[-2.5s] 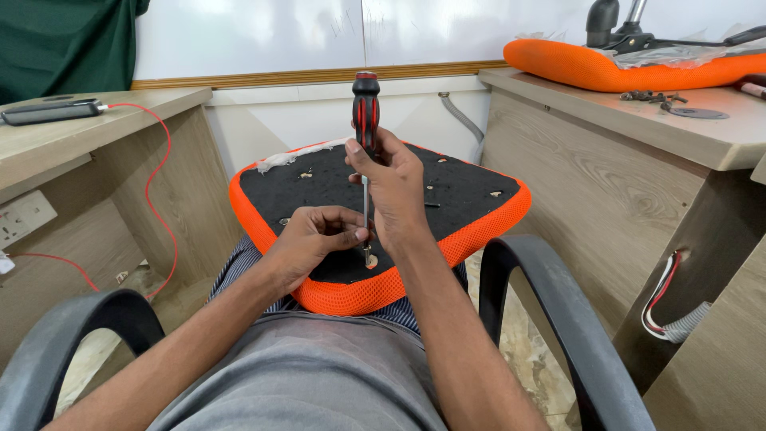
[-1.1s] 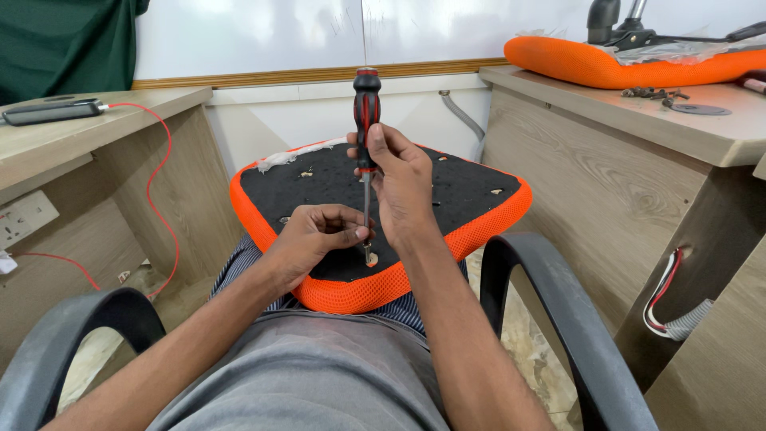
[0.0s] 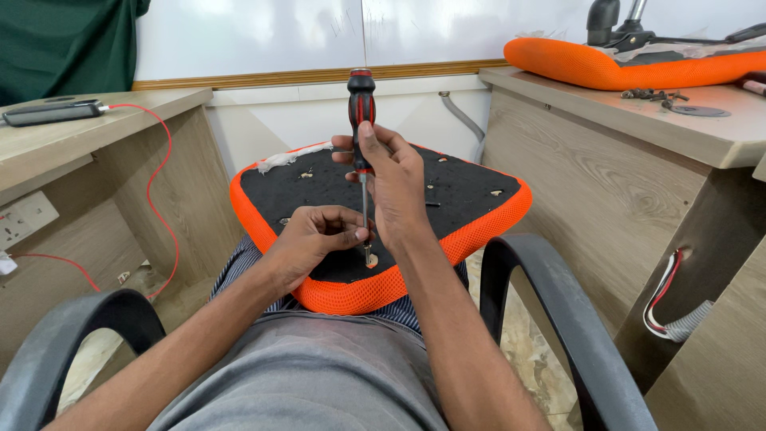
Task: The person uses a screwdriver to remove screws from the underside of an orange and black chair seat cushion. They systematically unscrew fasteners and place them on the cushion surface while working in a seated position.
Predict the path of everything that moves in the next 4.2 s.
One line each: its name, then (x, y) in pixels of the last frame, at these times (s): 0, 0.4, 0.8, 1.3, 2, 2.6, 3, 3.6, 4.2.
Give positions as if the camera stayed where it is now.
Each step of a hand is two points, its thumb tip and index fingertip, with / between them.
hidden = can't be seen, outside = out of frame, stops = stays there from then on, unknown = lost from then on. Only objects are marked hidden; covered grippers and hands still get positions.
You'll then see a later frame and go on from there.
right hand: (366, 127)/(355, 127) (349, 136)/(358, 135) (368, 128)/(356, 132) (365, 126)/(352, 128) (376, 125)/(356, 131) (362, 125)/(358, 127) (376, 123)/(356, 133) (361, 128)/(356, 129) (358, 129)/(356, 128)

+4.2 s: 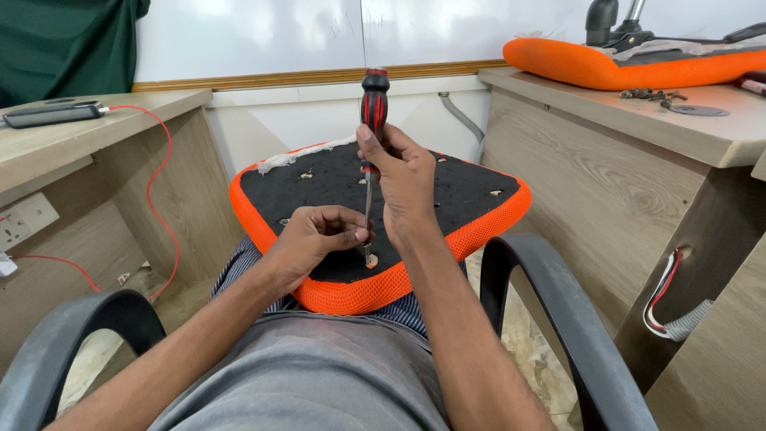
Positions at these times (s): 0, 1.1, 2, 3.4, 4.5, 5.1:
right hand: (359, 129)/(357, 129) (377, 121)/(352, 130) (379, 118)/(351, 122) (372, 119)/(355, 120) stops

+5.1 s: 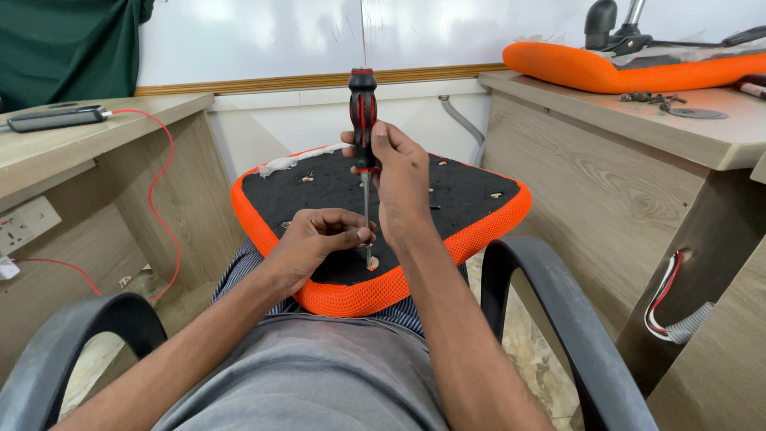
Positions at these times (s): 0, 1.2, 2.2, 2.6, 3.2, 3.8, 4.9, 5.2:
right hand: (375, 118)/(349, 129) (374, 121)/(357, 125) (378, 119)/(360, 125) (352, 126)/(356, 123) (376, 123)/(360, 120) (372, 122)/(357, 121) (348, 127)/(353, 115) (360, 125)/(352, 120)

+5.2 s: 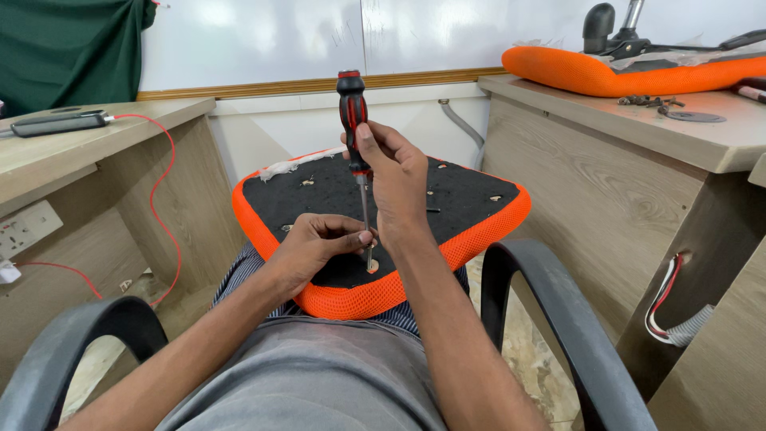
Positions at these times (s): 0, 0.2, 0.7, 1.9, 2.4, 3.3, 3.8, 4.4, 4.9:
red and black screwdriver: (358, 148) (365, 148) (367, 149) (373, 147) (373, 147) (382, 148) (421, 113) (356, 194) (402, 203)
dark metal screw: (369, 256) (368, 257) (369, 256) (366, 254) (365, 254) (362, 253) (355, 241) (331, 209) hidden
left hand: (366, 237)/(374, 234) (366, 237)/(374, 234) (368, 237)/(375, 238) (372, 252)/(377, 226) (371, 253)/(376, 227) (370, 254)/(375, 233) (353, 224)/(355, 215) (323, 209)/(328, 203) (333, 231)/(332, 213)
right hand: (359, 130)/(352, 126) (350, 133)/(355, 126) (358, 129)/(353, 129) (377, 127)/(362, 123) (363, 128)/(365, 111) (388, 132)/(376, 113) (413, 121)/(415, 97) (332, 207)/(354, 205) (405, 211)/(405, 208)

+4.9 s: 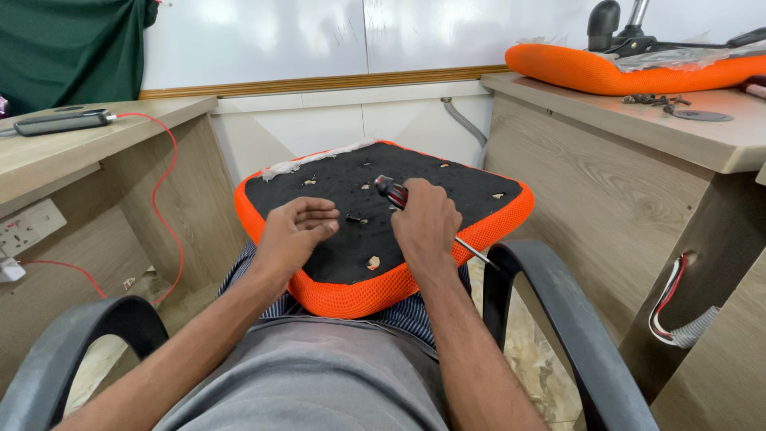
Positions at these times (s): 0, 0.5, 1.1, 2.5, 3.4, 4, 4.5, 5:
red and black screwdriver: (405, 200) (404, 209) (403, 211) (433, 198) (494, 153) (456, 186) (460, 185) (374, 129)
orange and black seat cushion: (378, 219) (377, 220) (363, 217) (344, 225) (326, 223) (326, 226) stops
left hand: (335, 228)/(334, 209) (282, 228)/(252, 214) (244, 206)/(247, 221) (224, 215)/(211, 215) (192, 244)/(181, 263) (197, 244)/(192, 252) (188, 248)/(178, 261) (329, 241)/(338, 234)
right hand: (408, 208)/(407, 205) (408, 222)/(408, 217) (410, 221)/(406, 214) (423, 196)/(433, 200) (473, 140)/(480, 156) (461, 210)/(462, 204) (459, 203)/(471, 192) (358, 123)/(363, 149)

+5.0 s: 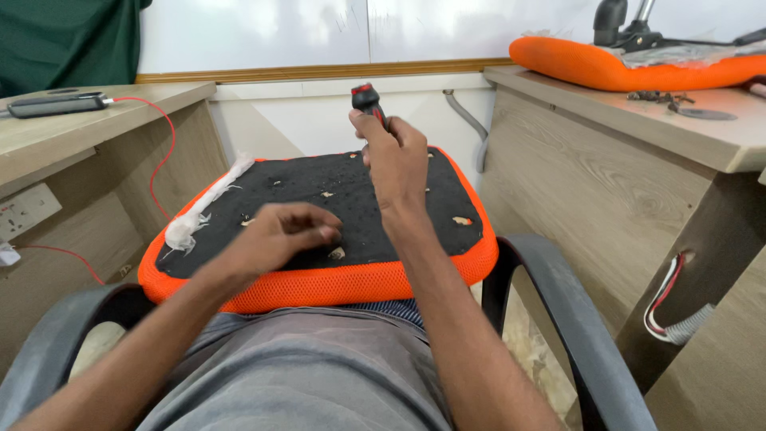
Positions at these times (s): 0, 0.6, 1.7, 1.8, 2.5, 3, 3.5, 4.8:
red and black screwdriver: (376, 120) (367, 155) (326, 158) (332, 158) (325, 163) (323, 164) (342, 149) (343, 138)
left hand: (328, 234)/(337, 227) (332, 258)/(349, 245) (333, 234)/(344, 231) (336, 233)/(346, 231) (335, 237)/(345, 228) (336, 242)/(344, 230) stops
right hand: (359, 113)/(364, 140) (331, 132)/(351, 163) (292, 155)/(315, 179) (301, 154)/(313, 177) (321, 172)/(330, 172) (330, 168)/(322, 173) (308, 125)/(327, 159) (308, 109)/(322, 135)

